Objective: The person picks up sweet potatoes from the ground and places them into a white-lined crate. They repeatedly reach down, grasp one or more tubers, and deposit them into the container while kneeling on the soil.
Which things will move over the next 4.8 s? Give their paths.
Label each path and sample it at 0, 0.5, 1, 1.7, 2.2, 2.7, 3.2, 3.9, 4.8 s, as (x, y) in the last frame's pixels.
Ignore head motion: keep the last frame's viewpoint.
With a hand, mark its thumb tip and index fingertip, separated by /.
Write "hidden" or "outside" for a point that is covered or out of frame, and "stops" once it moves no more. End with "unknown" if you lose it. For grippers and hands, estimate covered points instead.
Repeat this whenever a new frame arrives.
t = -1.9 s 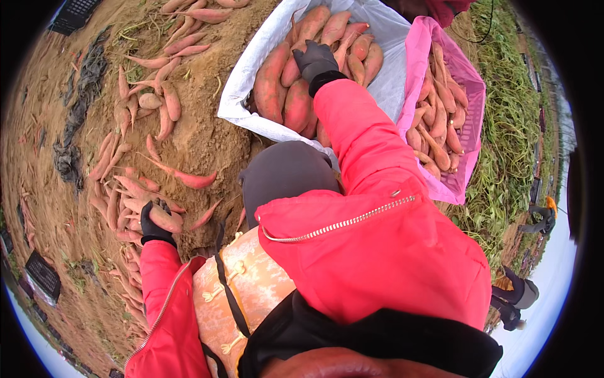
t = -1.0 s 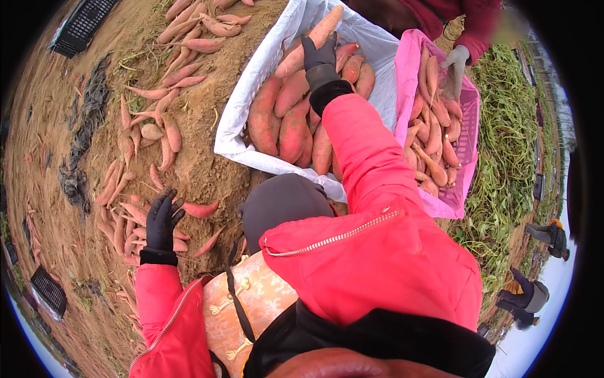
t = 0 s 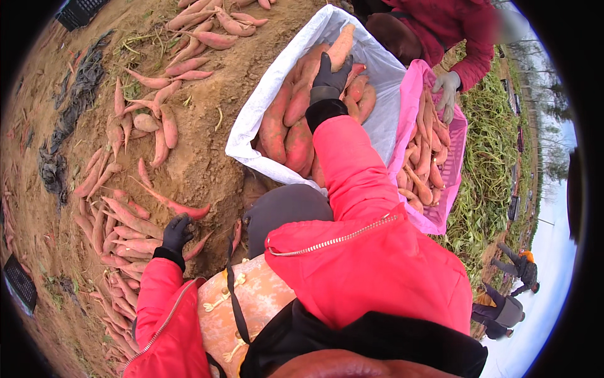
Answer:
large plump dirt-covered sweet potato: hidden hidden hidden (143, 189) (107, 242) (106, 255) (109, 277) (262, 132) hidden
tapered sweet potato with a long tail: (115, 134) (115, 134) (115, 134) (134, 165) (150, 190) (168, 216) stops
left hand: (185, 215)/(188, 215) (172, 201)/(176, 201) (118, 133)/(113, 143) (132, 189)/(151, 185) (139, 263)/(96, 253) (121, 278)/(85, 268) (96, 299)/(82, 285) (123, 264)/(105, 256) (139, 195)/(133, 190)
right hand: (325, 54)/(352, 52) (305, 36)/(311, 31) (248, 83)/(253, 77) (247, 78)/(255, 75) (129, 226)/(103, 185) (122, 237)/(102, 221) (114, 264)/(96, 227) (247, 112)/(293, 52) (236, 111)/(234, 97)

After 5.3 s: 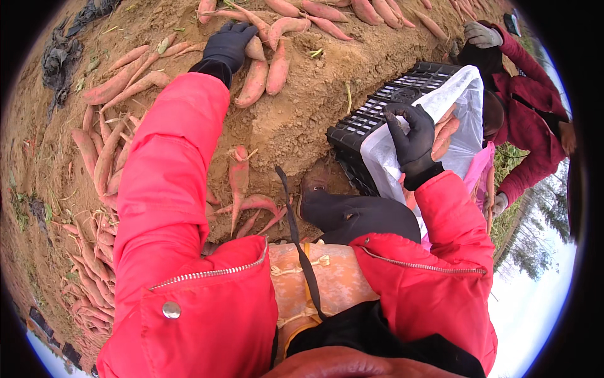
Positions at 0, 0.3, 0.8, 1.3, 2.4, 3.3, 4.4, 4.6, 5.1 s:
stubby tan blemished sweet potato: (253, 46) (203, 28) (264, 100) (238, 282) (244, 238) (270, 184) (464, 224) (453, 205) (427, 190)
pointed reddish sweet potato: (252, 83) (252, 83) (255, 66) (258, 212) (471, 164) hidden hidden hidden hidden
left hand: (243, 48)/(254, 29) (222, 35)/(208, 26) (276, 113)/(263, 94) (227, 290)/(230, 232) (235, 222)/(231, 206) (253, 150)/(261, 132) (208, 196)/(217, 182) (214, 189)/(219, 184) (227, 183)/(222, 182)
right hand: (391, 116)/(391, 111) (390, 115)/(391, 111) (382, 105)/(385, 97) (345, 139)/(329, 103) (479, 178)/(477, 152) (414, 165)/(416, 135) (461, 230)/(458, 198) (460, 219)/(455, 200) (427, 199)/(431, 195)

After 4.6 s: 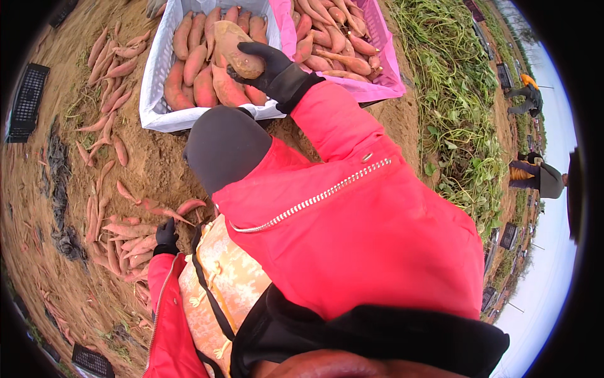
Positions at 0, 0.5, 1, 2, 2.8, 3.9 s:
tapered sweet potato with a long tail: (162, 211) (162, 211) (162, 211) (127, 204) (159, 63) hidden
stubby tan blemished sweet potato: (238, 50) (316, 58) hidden hidden (303, 61) (303, 61)
left hand: (177, 226)/(175, 220) (176, 216)/(176, 218) (180, 213)/(175, 218) (114, 209)/(121, 209) (159, 220)/(152, 222) (107, 224)/(106, 224)
right hand: (243, 46)/(231, 47) (307, 63)/(320, 55) (291, 32)/(292, 22) (157, 205)/(154, 184) (181, 68)/(184, 77) (148, 118)/(147, 112)

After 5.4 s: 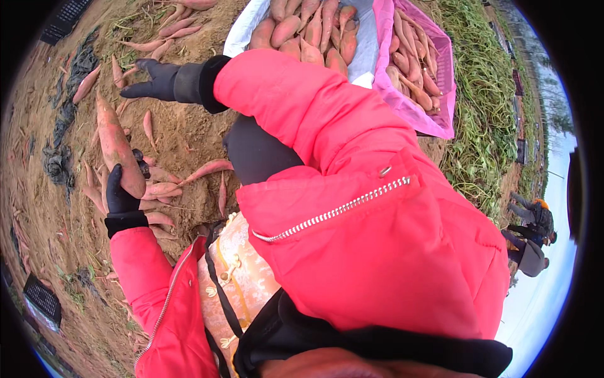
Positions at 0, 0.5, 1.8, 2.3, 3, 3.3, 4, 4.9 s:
large tapered red sweet potato: (119, 148) (234, 44) (351, 72) hidden hidden hidden hidden (334, 62)
long slender pink sweet potato: (140, 170) (140, 170) (140, 170) (140, 170) (84, 199) (154, 156) (183, 151) (183, 151)
left hand: (113, 165)/(130, 147) (126, 155)/(128, 141) (151, 200)/(153, 196) (138, 177)/(141, 181) (92, 191)/(85, 194) (146, 145)/(145, 152) (132, 143)/(126, 151) (88, 171)/(101, 145)
right hand: (127, 102)/(140, 64) (219, 31)/outside (346, 48)/(352, 38) (275, 55)/(267, 38) (210, 136)/(193, 131) (217, 171)/(193, 168) (213, 138)/(197, 133) (182, 177)/(157, 131)

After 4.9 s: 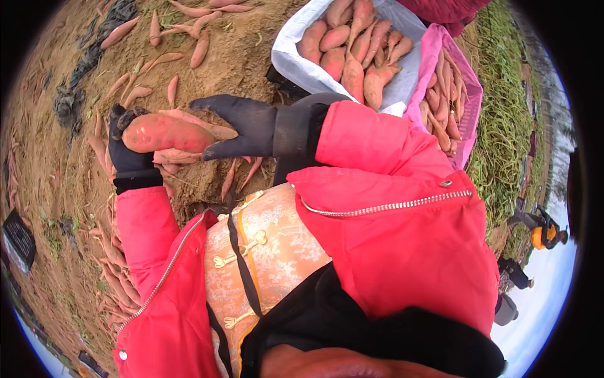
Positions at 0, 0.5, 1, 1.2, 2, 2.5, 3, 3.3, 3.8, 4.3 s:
plump red sweet potato: (168, 134) (212, 133) (394, 15) (387, 48) hidden hidden hidden hidden (356, 31) hidden
tapered orange-pink sweet potato: hidden hidden hidden hidden (150, 135) (152, 136) (183, 130) (217, 135) (221, 73) (368, 45)
medium pink sweet potato: hidden hidden hidden hidden hidden hidden hidden hidden (131, 138) (114, 150)
left hand: (102, 126)/(124, 101) (160, 110)/(178, 109) (160, 131)/(158, 128) (161, 140)/(161, 138) (141, 139)/(139, 138) (141, 128)/(135, 135) (153, 120)/(161, 100) (188, 116)/(193, 117) (130, 146)/(122, 147) (120, 162)/(118, 167)
right hand: (209, 160)/(193, 105) (228, 159)/(205, 113) (365, 18)/(384, 7) (373, 56)/(388, 49) (273, 99)/(255, 77) (218, 142)/(206, 130) (195, 154)/(181, 117) (225, 156)/(217, 130) (240, 93)/(236, 59) (355, 50)/(371, 40)

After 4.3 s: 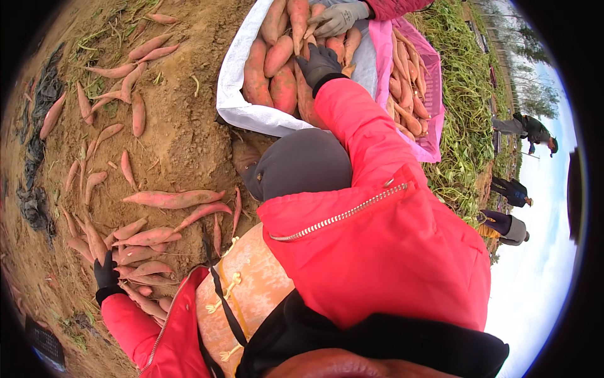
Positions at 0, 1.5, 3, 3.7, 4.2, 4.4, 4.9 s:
medium pink sweet potato: (96, 243) (297, 18) hidden hidden hidden hidden hidden
pink sweet potato with a thin root: hidden hidden (175, 226) (162, 163) (168, 167) (180, 176) (280, 123)
spindle-shaped pink sweet potato: (84, 103) (84, 103) (84, 103) (87, 110) (80, 117) (78, 150) (196, 200)
left hand: (106, 253)/(106, 257) (189, 231)/(182, 228) (134, 211)/(135, 198) (83, 114)/(88, 113) (86, 132)/(92, 124) (87, 171)/(96, 154) (183, 222)/(198, 212)
right hand: (298, 59)/(313, 42) (284, 51)/(290, 33) (154, 227)/(157, 219) (153, 169)/(158, 165) (155, 172)/(162, 168) (166, 190)/(171, 179) (291, 95)/(266, 101)

